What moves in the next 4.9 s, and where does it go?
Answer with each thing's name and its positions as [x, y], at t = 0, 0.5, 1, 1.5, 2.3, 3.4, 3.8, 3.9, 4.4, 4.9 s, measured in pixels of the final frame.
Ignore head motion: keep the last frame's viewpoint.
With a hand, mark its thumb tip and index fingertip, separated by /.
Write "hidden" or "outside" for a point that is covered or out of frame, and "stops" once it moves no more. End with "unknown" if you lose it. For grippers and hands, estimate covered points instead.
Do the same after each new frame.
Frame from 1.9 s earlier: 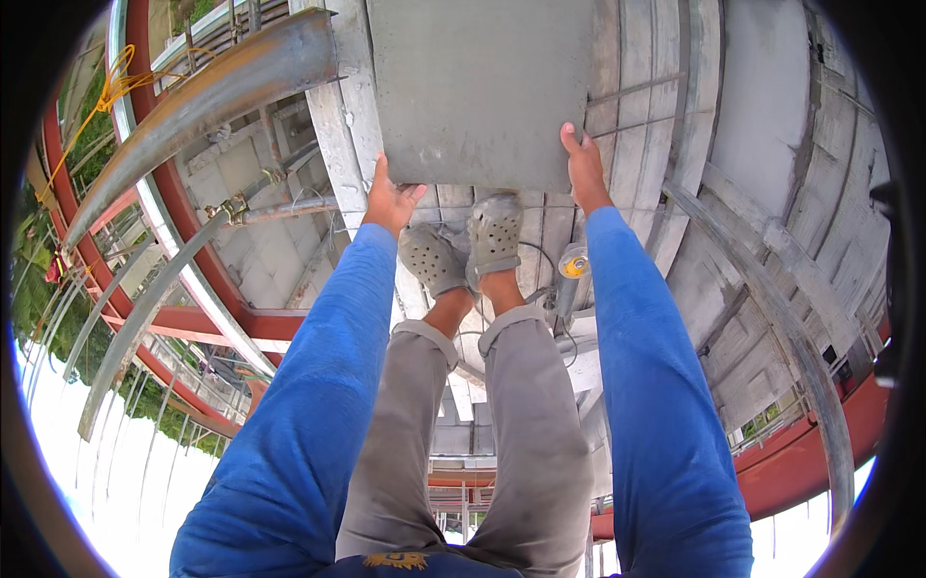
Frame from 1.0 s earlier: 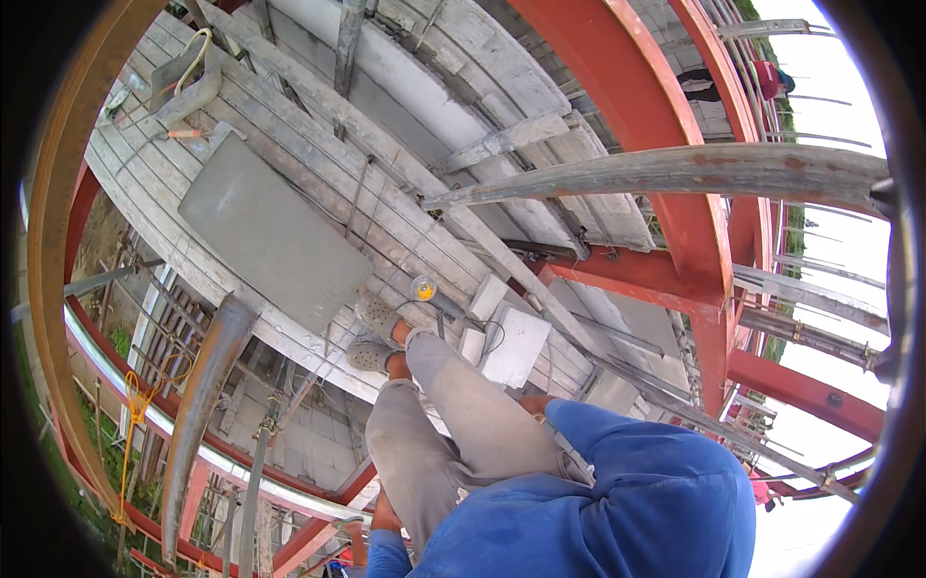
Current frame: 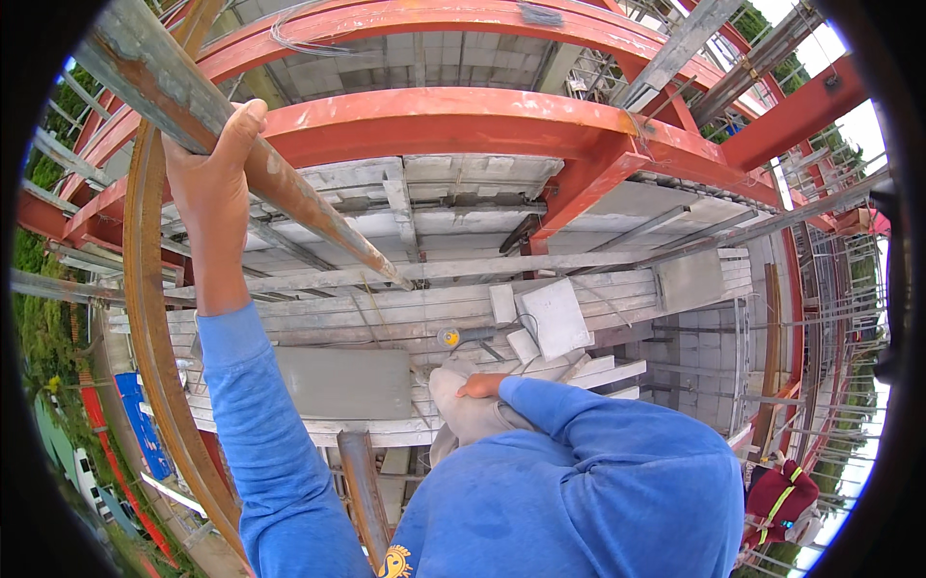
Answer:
left hand: [249, 104]/[226, 97] [247, 105]/[223, 101] [242, 102]/[215, 93] [218, 115]/[215, 112] [204, 124]/[208, 124] [207, 114]/[210, 119] [234, 141]/[207, 152] [300, 208]/[271, 218] [429, 393]/[427, 390] [599, 194]/[582, 165]
right hand: [455, 396]/[467, 391] [481, 375]/[486, 386] [514, 380]/[508, 370] [532, 392]/[524, 382] [558, 414]/[553, 409] [577, 494]/[565, 500] [558, 439]/[556, 457] [558, 440]/[554, 455] [524, 469]/[523, 484] [552, 414]/[553, 419]

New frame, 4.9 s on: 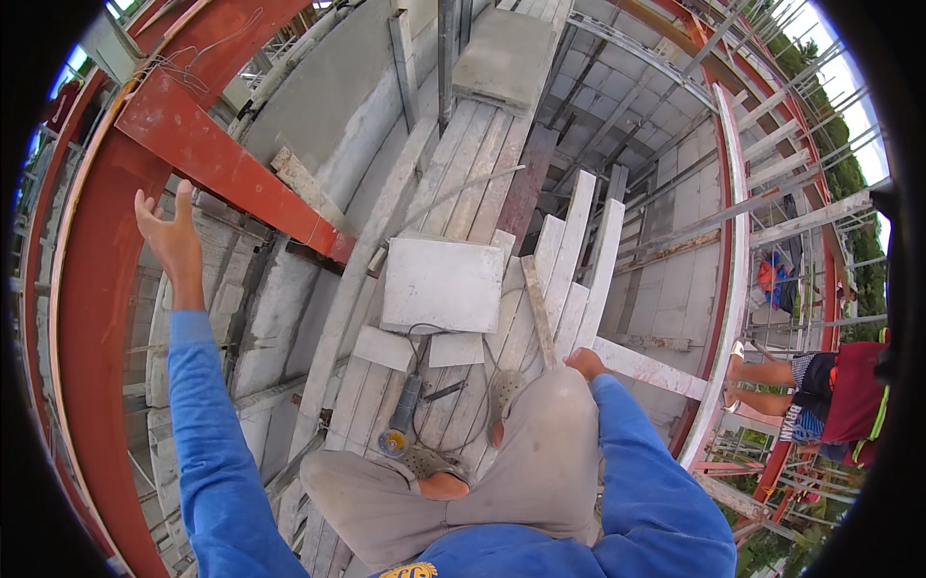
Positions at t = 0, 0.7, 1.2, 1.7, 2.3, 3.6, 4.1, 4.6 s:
short wooden stick: [540, 311] [519, 293] [512, 229] [279, 491] [312, 552] hidden [325, 548] [325, 548]
wider concrete block offcut: [456, 350] [456, 350] [456, 350] [456, 350] [456, 350] [456, 350] [456, 350] [436, 357]
left hand: [188, 187]/[151, 199] [172, 138]/[166, 156] [344, 301]/[328, 282] [310, 456]/[292, 444] [313, 538]/[324, 532] outside/[192, 554] unknown
right hand: [568, 358]/[577, 357] [524, 323]/[536, 307] [518, 275]/[531, 244] [331, 431]/[298, 423] outside/[168, 549] [312, 358]/[308, 335] [478, 386]/[476, 376] [456, 364]/[432, 338]

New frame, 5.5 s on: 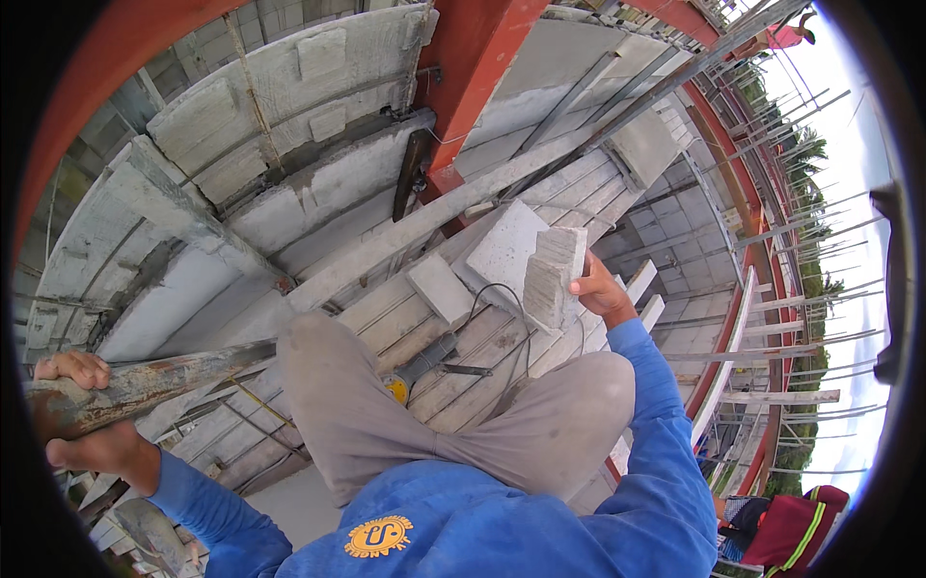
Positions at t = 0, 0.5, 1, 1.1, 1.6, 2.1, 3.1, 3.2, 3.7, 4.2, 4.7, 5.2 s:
wider concrete block offcut: [554, 277] [622, 258] [680, 263] [689, 271] [691, 311] [687, 317] [703, 345] [704, 349] [719, 415] [695, 395] [689, 369] [680, 381]
narrower concrete block offcut: [441, 288] [441, 288] [441, 288] [441, 288] [442, 292] [441, 298] [465, 249] [467, 248] [503, 261] [513, 272] [394, 213] [308, 272]
right hand: [572, 288]/[558, 240] [641, 320]/[645, 180] [724, 276]/[673, 213] [716, 275]/[679, 225] [712, 316]/[685, 278] [711, 324]/[673, 288] [725, 362]/[692, 320] [725, 367]/[692, 325] [726, 443]/[713, 397] [725, 410]/[700, 375] [720, 358]/[702, 346] [707, 366]/[696, 360]

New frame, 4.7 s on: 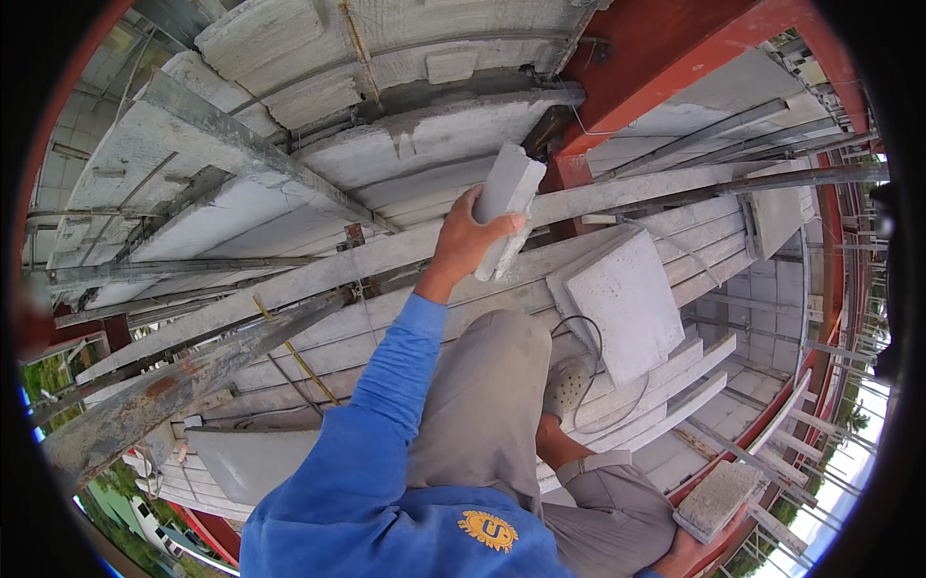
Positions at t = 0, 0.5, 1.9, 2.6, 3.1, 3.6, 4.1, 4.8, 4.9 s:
wider concrete block offcut: [718, 500] [705, 500] [515, 291] [523, 292] [514, 178] [502, 185] hidden hidden hidden
narrower concrete block offcut: [506, 211] [384, 231] stops
left hand: [522, 222]/[492, 191] [400, 255]/[356, 227] [391, 253]/[348, 226] stops
right hand: [746, 504]/[740, 480] [732, 500]/[727, 484] [509, 295]/[514, 252] [540, 296]/[532, 276] [541, 192]/[537, 171] [524, 195]/[521, 178] [518, 204]/[518, 196] [514, 218]/[516, 207] [514, 217]/[518, 206]

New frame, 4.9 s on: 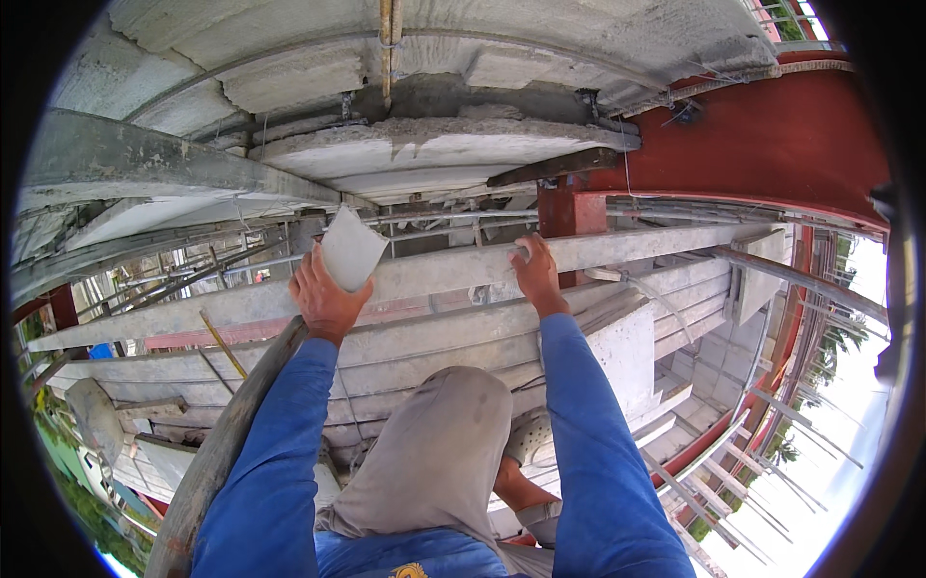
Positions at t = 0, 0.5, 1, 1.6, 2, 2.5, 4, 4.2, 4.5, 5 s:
narrower concrete block offcut: [352, 249] [349, 239] [491, 371] [558, 348] [541, 260] [519, 213] hidden hidden hidden hidden
left hand: [364, 280]/[317, 242] [364, 270]/[316, 237] [480, 379]/[506, 326] [381, 228]/[363, 241] [373, 234]/[358, 249] [368, 241]/[355, 253] [360, 231]/[346, 240] [364, 239]/[353, 239] [348, 230]/[344, 224] [366, 228]/[363, 224]
right hand: [513, 253]/[519, 240] [513, 342]/[519, 325] [534, 388]/[554, 345] [573, 361]/[583, 342] [571, 280]/[576, 254] [539, 224]/[541, 203] [623, 367]/[626, 358] [605, 441]/[611, 427] [601, 482]/[607, 466] [586, 515]/[592, 485]

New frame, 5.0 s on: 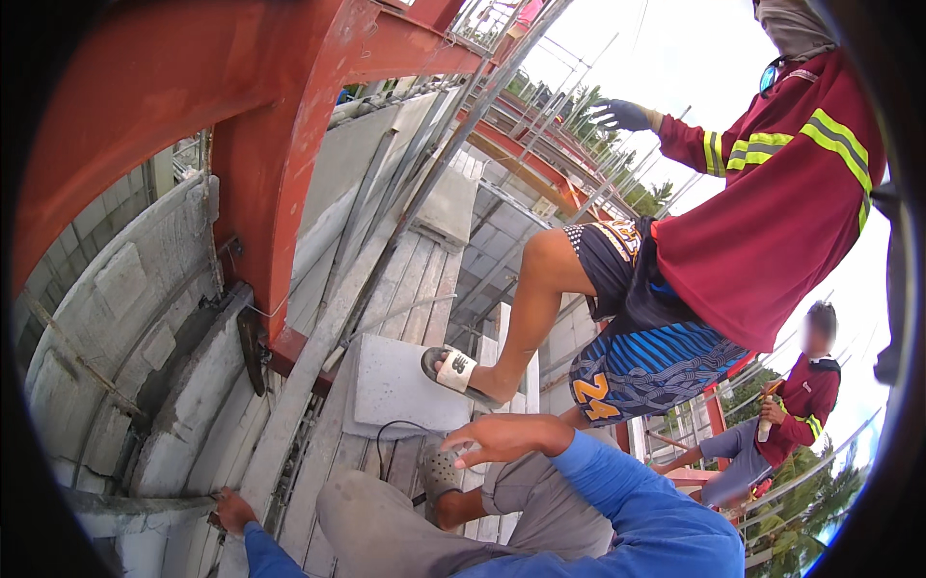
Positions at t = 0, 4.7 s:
right hand: [457, 465]/[448, 448] [464, 393]/[454, 397]

